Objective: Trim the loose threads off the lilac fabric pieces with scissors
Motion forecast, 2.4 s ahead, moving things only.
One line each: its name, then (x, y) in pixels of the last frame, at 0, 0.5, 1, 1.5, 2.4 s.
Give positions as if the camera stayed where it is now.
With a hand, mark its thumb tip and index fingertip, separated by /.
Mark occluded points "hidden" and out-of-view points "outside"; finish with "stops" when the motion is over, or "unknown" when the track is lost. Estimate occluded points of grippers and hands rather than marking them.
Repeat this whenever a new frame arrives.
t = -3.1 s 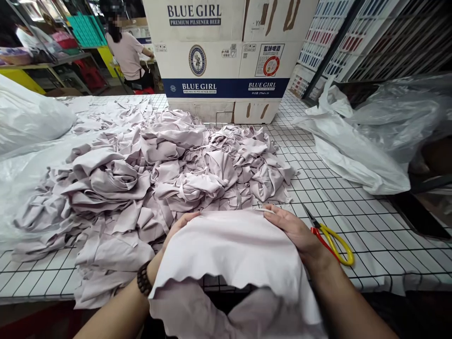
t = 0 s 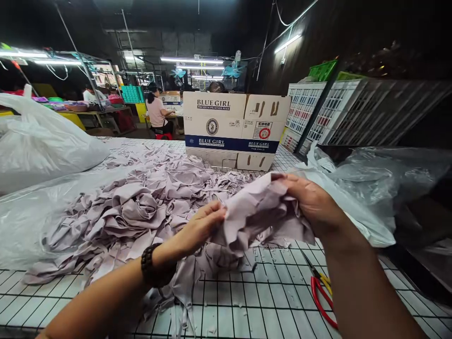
lilac fabric garment with straps: (260, 215) (231, 253) (240, 235) (246, 239) (243, 244)
left hand: (230, 214)/(227, 221) (208, 237)/(215, 235) (228, 209)/(239, 209) (260, 273)/(265, 299) (260, 268)/(257, 268)
right hand: (276, 184)/(272, 186) (251, 248)/(250, 238) (259, 283)/(262, 280) (271, 275)/(263, 269) (254, 292)/(257, 289)

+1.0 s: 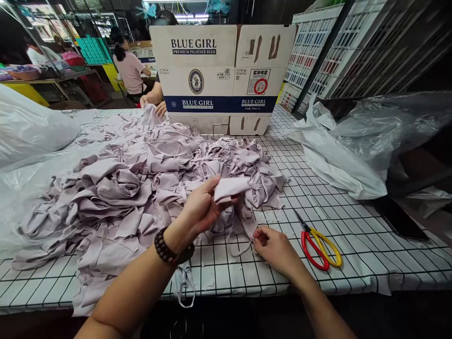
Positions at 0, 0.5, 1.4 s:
lilac fabric garment with straps: (233, 202) (240, 206) (237, 211)
left hand: (219, 178)/(231, 176) (254, 237)/(259, 258) (255, 232)/(251, 232)
right hand: (254, 243)/(256, 240) (266, 238)/(258, 232) (249, 254)/(252, 249)

